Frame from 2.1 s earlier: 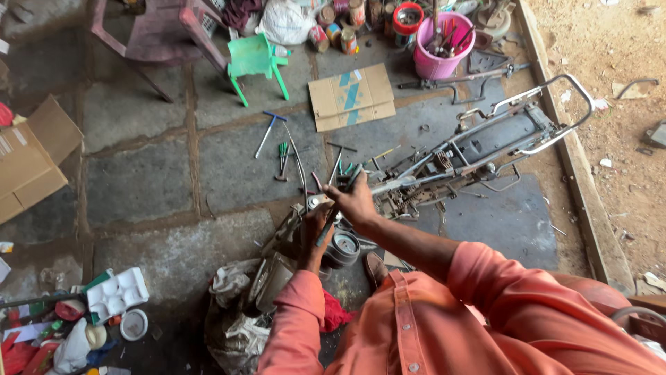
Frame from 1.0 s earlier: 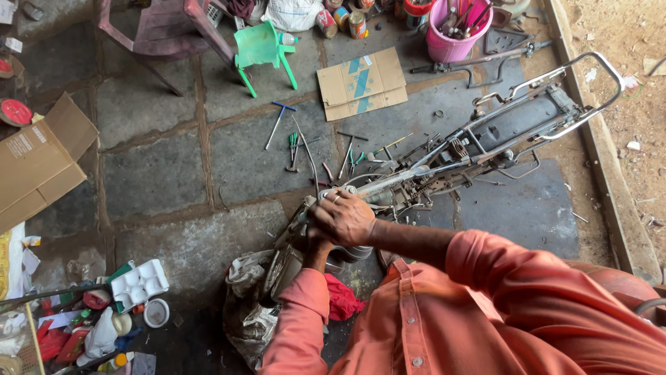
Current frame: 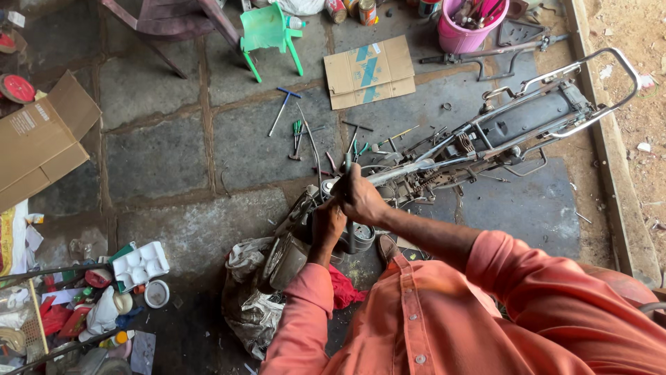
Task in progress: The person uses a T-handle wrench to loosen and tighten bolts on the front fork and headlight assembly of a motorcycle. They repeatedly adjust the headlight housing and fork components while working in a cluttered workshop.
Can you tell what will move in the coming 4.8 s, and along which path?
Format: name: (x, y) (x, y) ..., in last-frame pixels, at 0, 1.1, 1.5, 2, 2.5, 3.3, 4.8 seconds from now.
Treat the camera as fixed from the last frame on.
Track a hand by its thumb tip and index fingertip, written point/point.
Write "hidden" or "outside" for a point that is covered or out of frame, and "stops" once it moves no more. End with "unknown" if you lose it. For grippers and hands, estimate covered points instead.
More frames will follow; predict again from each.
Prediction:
large steel T-handle wrench: (344, 187) (336, 206) (339, 207) (335, 212) (349, 214) (361, 207) (357, 204)
right hand: (337, 192)/(347, 178) (326, 256)/(330, 245) (329, 216)/(350, 168) (355, 216)/(314, 211) (355, 220)/(338, 210) (343, 248)/(347, 233) (326, 223)/(333, 193)

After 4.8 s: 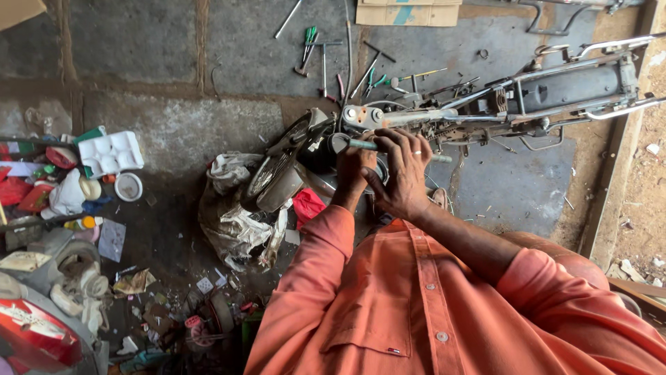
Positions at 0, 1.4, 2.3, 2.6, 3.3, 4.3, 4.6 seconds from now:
large steel T-handle wrench: (393, 150) (398, 159) (415, 157) (405, 142) (420, 147) stops
left hand: (372, 146)/(376, 137) (377, 147)/(378, 136) (379, 151)/(389, 140) (384, 150)/(394, 137) stops
right hand: (362, 169)/(379, 135) (412, 170)/(383, 168) (407, 150)/(418, 142) (405, 159)/(403, 145) (416, 137)/(436, 113) (427, 141)/(467, 104) (405, 154)/(415, 128)

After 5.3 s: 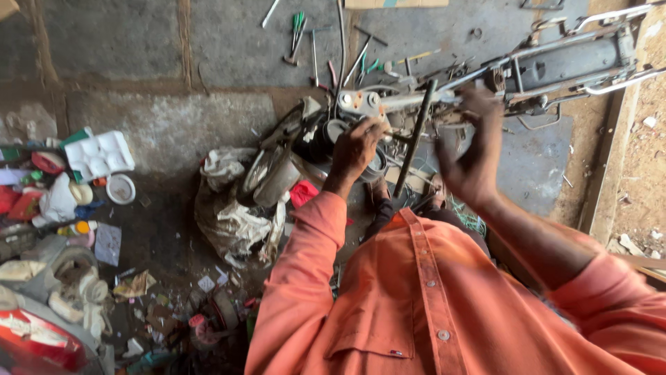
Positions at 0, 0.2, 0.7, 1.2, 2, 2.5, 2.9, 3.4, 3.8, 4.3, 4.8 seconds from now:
large steel T-handle wrench: (414, 141) (416, 139) (418, 139) (422, 128) (405, 152) (407, 143) (401, 136) (398, 114) (414, 127) (417, 124) (406, 147)
left hand: (378, 132)/(386, 121) (378, 131)/(386, 122) (380, 130)/(385, 120) (376, 125)/(379, 116) (381, 142)/(382, 137) (375, 138)/(381, 127) (373, 136)/(378, 124) (372, 135)/(373, 129) (371, 132)/(375, 124) (382, 124)/(378, 119) (378, 140)/(380, 134)
right hand: (443, 128)/(461, 91) (410, 112)/(441, 73) (373, 189)/(372, 170) (443, 147)/(438, 141) (403, 114)/(412, 106) (405, 199)/(413, 176) (376, 124)/(408, 80) (371, 103)/(404, 69) (353, 168)/(358, 138) (431, 126)/(421, 142) (427, 148)/(420, 141)

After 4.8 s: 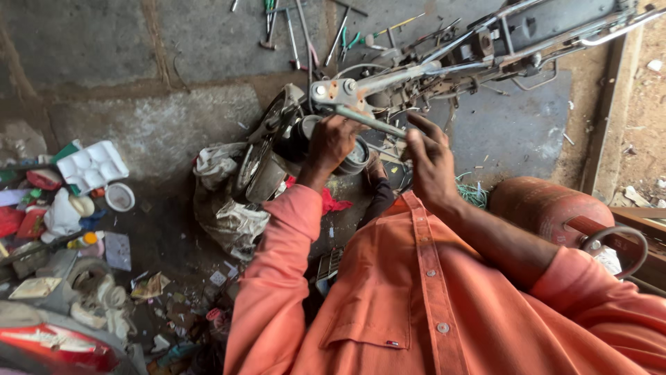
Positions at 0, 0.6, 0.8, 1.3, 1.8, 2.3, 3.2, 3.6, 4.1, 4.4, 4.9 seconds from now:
large steel T-handle wrench: (393, 131) (394, 141) (387, 118) (394, 139) (403, 130) (403, 123) (406, 125) (405, 125) (376, 137) (398, 127) (387, 136)
left hand: (364, 126)/(366, 119) (364, 125)/(366, 120) (361, 119)/(361, 111) (362, 125)/(365, 117) (362, 129)/(365, 118) (359, 128)/(369, 113) (363, 120)/(367, 111) (367, 121)/(370, 110) (357, 85)/(347, 70) (375, 149)/(370, 143) (421, 153)/(407, 139)
right hand: (413, 133)/(406, 124) (417, 30)/(407, 39) (300, 101)/(307, 70) (404, 149)/(396, 158) (402, 114)/(393, 123) (398, 179)/(363, 165) (395, 180)/(402, 173) (397, 177)/(409, 138) (400, 176)/(394, 142) (433, 100)/(425, 77) (374, 124)/(353, 80)

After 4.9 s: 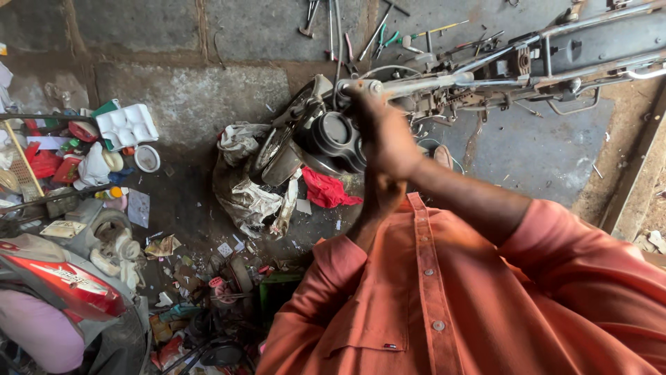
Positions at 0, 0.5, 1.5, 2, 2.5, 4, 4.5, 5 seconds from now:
large steel T-handle wrench: (377, 141) (397, 155) (399, 141) (377, 144) (392, 125) (377, 122) (372, 121) (368, 120)
left hand: (410, 162)/(399, 146) (325, 157)/(331, 151) (370, 143)/(378, 133) (366, 127)/(366, 120) (369, 124)/(373, 110) (357, 125)/(363, 114) (361, 135)/(359, 118) (354, 129)/(359, 121)
right hand: (365, 128)/(347, 82) (348, 192)/(338, 176) (439, 119)/(413, 117) (352, 155)/(340, 126) (386, 177)/(389, 159) (378, 138)/(383, 89) (324, 159)/(329, 115) (372, 162)/(376, 115)

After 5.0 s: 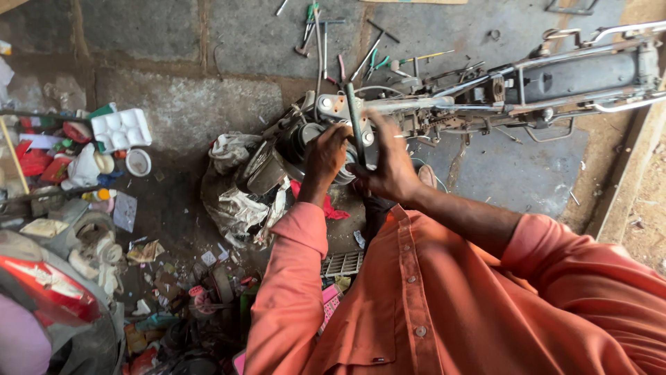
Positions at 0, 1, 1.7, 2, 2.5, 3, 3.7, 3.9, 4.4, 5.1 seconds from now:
large steel T-handle wrench: (357, 133) (361, 135) (377, 149) (375, 148) (376, 139) (390, 138) (389, 147) (390, 149) (386, 148) (383, 162)
left hand: (344, 141)/(349, 134) (348, 137)/(349, 129) (345, 155)/(308, 164) (339, 159)/(301, 163) (341, 159)/(303, 164) (348, 165)/(308, 172) (309, 128)/(312, 116) (308, 131)/(311, 118) (306, 119)/(313, 117) (316, 127)/(313, 128)
right hand: (358, 172)/(363, 128) (351, 156)/(352, 127) (378, 155)/(356, 134) (373, 148)/(384, 143) (371, 120)/(396, 79) (375, 131)/(375, 137) (374, 142)/(371, 148) (374, 141)/(373, 143) (370, 145)/(368, 144) (368, 152)/(367, 154)

